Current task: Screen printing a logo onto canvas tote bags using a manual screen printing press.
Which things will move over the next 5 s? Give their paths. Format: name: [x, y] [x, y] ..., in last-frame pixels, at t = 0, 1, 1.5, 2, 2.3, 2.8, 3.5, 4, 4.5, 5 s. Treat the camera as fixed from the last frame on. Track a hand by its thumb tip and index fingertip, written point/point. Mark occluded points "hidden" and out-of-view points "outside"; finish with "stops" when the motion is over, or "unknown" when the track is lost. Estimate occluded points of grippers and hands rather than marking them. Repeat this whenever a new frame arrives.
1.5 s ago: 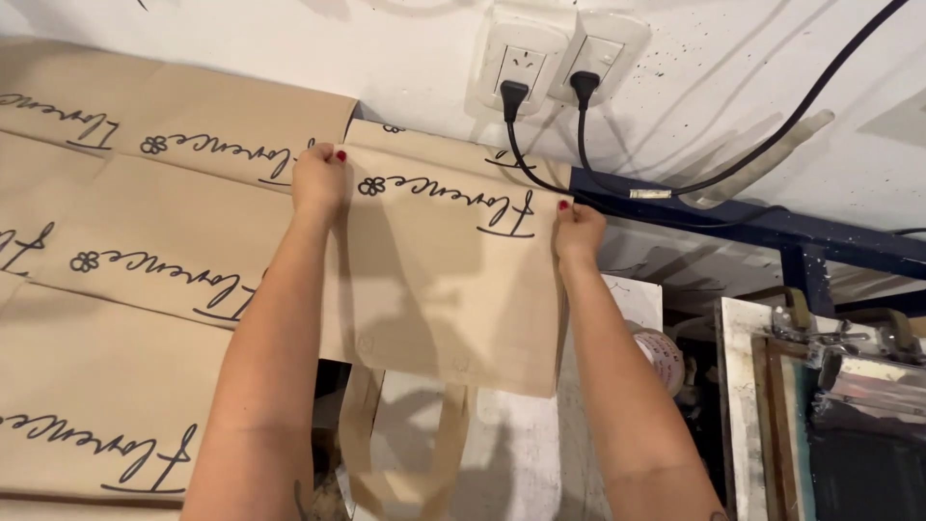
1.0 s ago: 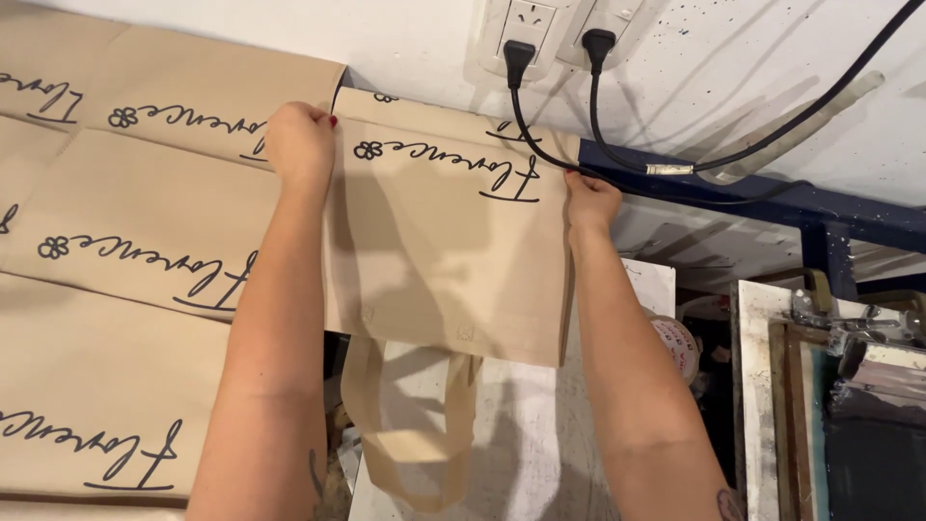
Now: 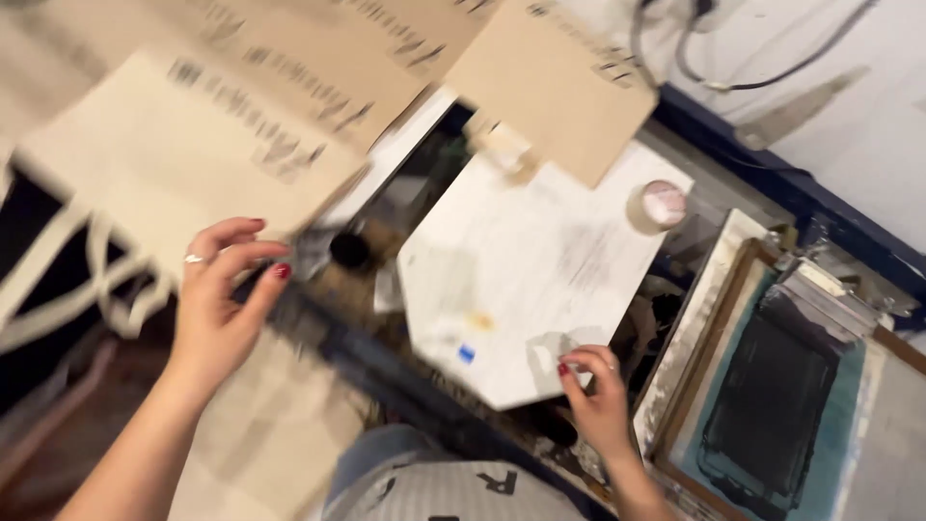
beige canvas tote bag: [268, 434] [237, 447] outside outside outside outside outside [728, 403] [861, 416] outside
wooden screen printing frame: [810, 412] [810, 412] [810, 412] [810, 412] [810, 412] [810, 412] [855, 403] outside outside outside
left hand: [283, 270]/[289, 256] outside outside [281, 470]/[322, 455] [395, 475]/[395, 458] [567, 344]/[559, 346] [736, 406]/[708, 389] outside outside outside

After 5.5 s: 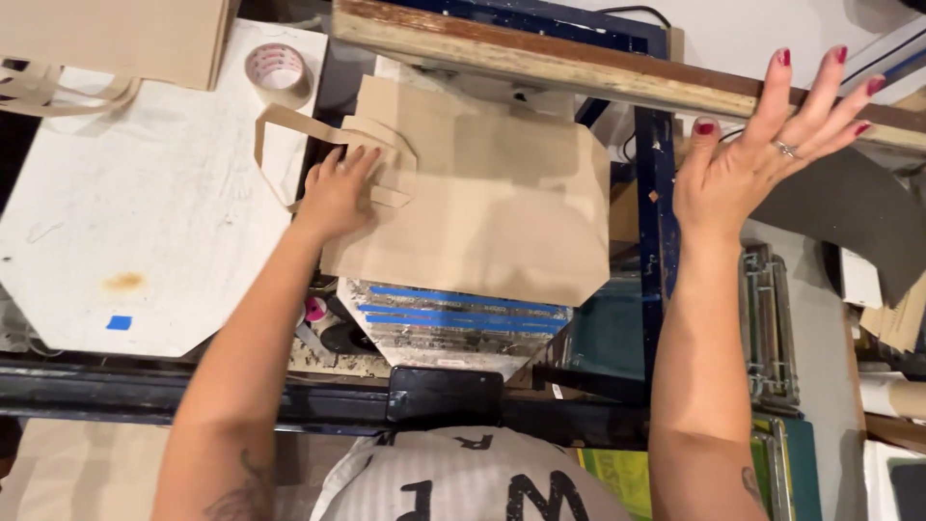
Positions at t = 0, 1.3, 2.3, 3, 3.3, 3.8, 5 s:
beige canvas tote bag: [470, 191] [473, 212] [457, 204] [458, 216] [460, 215] [459, 214] [463, 223]
wooden screen printing frame: [622, 80] [604, 87] [595, 102] [597, 106] [601, 98] [598, 99] [623, 111]
left hand: [368, 213]/[378, 150] [307, 206]/[341, 197] [339, 203]/[336, 198] [343, 204]/[346, 177] [345, 201]/[349, 172] [342, 202]/[343, 174] [519, 248]/[514, 200]
right hand: [711, 130]/[778, 62] [705, 129]/[761, 84] [675, 131]/[765, 96] [673, 133]/[746, 98] [671, 145]/[758, 96] stops

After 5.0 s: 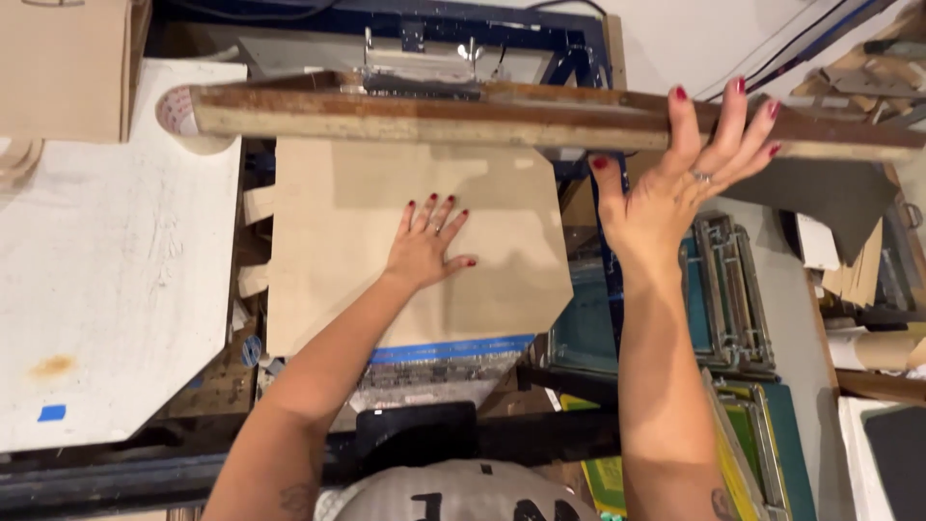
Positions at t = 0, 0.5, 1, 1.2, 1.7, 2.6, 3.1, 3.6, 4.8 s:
beige canvas tote bag: [417, 239] [418, 300] [307, 225] stops
wooden screen printing frame: [550, 119] [514, 177] [481, 222] [482, 218] [482, 218] [482, 218] [482, 218] [470, 222] [473, 214]
metal squeegee: [420, 84] [420, 84] [420, 84] [420, 84] [404, 96] [419, 192] [432, 288] [408, 121] [421, 294]
left hand: [475, 260]/[464, 211] [421, 327]/[417, 279] [227, 348]/[184, 308] [259, 293]/[221, 245] [407, 140]/[408, 56] [410, 217]/[405, 199] [422, 305]/[419, 283] [348, 326]/[313, 348] [331, 342]/[329, 337]
right hand: [601, 155]/[679, 93] [615, 262]/[640, 237] [531, 355]/[501, 338] [501, 210]/[488, 166] [434, 134]/[420, 93] [419, 219]/[441, 191] [434, 305]/[454, 276] [417, 145]/[437, 118] [434, 314]/[459, 292]

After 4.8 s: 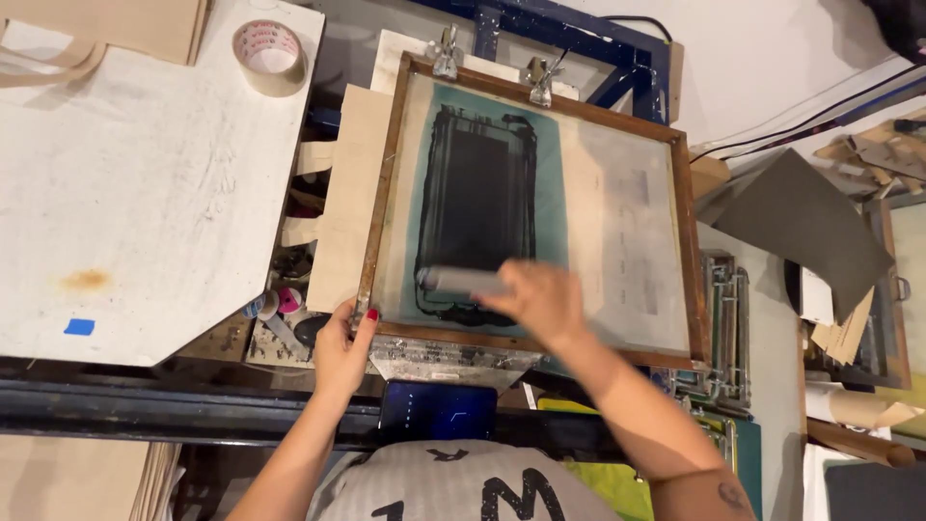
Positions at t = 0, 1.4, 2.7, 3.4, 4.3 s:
beige canvas tote bag: [350, 203] [350, 203] [93, 355] [173, 310] [32, 299]
wooden screen printing frame: [532, 214] [636, 147] [561, 220] [549, 220] [549, 220]
metal squeegee: [475, 282] [491, 86] stops
left hand: [374, 312]/[368, 307] [383, 208]/[345, 181] outside outside outside
right hand: [480, 304]/[507, 287] [697, 211]/[697, 162] [550, 352]/[534, 328] [305, 303]/[318, 280] [67, 360]/[69, 293]

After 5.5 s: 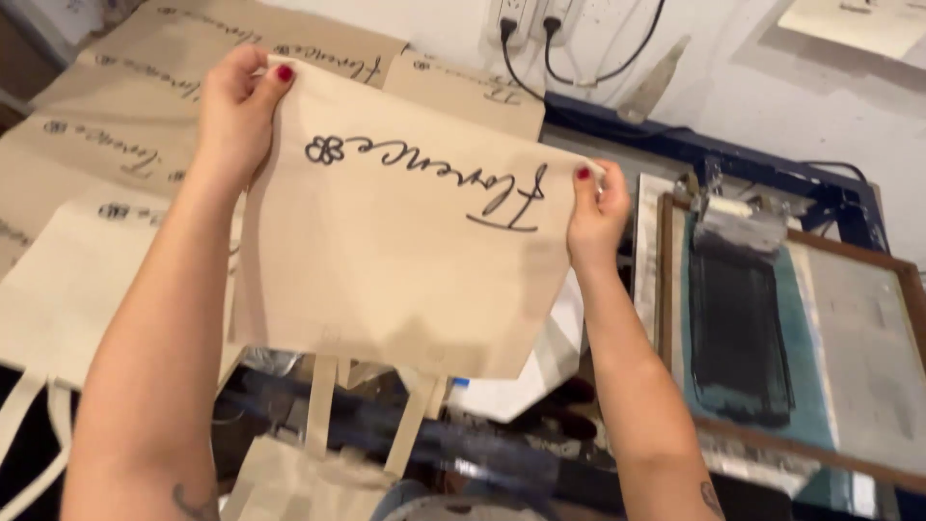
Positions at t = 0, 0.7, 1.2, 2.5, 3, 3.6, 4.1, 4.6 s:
beige canvas tote bag: [405, 232] [443, 178] [446, 175] hidden hidden [460, 211] stops
beige canvas tote bag: [311, 485] hidden hidden outside outside outside outside outside
left hand: [283, 71]/[288, 78] [375, 82]/[388, 83] [373, 64]/[371, 64] outside outside outside outside/[435, 509] outside
right hand: [584, 166]/[581, 172] [531, 121]/[533, 128] [539, 121]/[549, 121] [373, 506]/[376, 480] outside/[371, 494] outside outside/[675, 482] outside/[704, 491]

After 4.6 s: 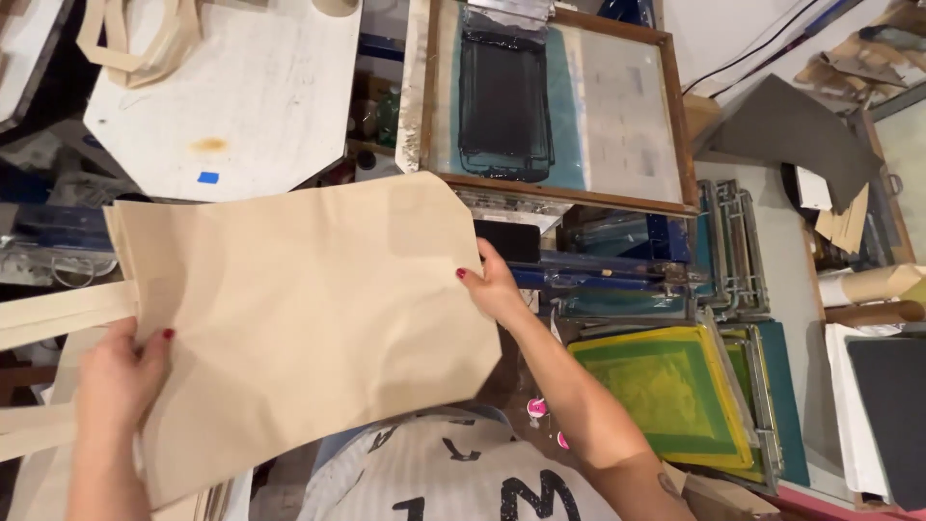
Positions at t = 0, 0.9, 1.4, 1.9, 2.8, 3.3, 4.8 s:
beige canvas tote bag: [304, 333] [304, 268] [304, 237] [455, 115] [486, 136] [490, 136] [489, 125]
wooden screen printing frame: [557, 104] [577, 67] [627, 1] [618, 1] [600, 5] [600, 12] [592, 14]
right hand: [459, 269]/[459, 243] [716, 117]/[665, 139] outside/[724, 18] outside/[745, 2] outside outside/[727, 9] [788, 7]/[720, 21]

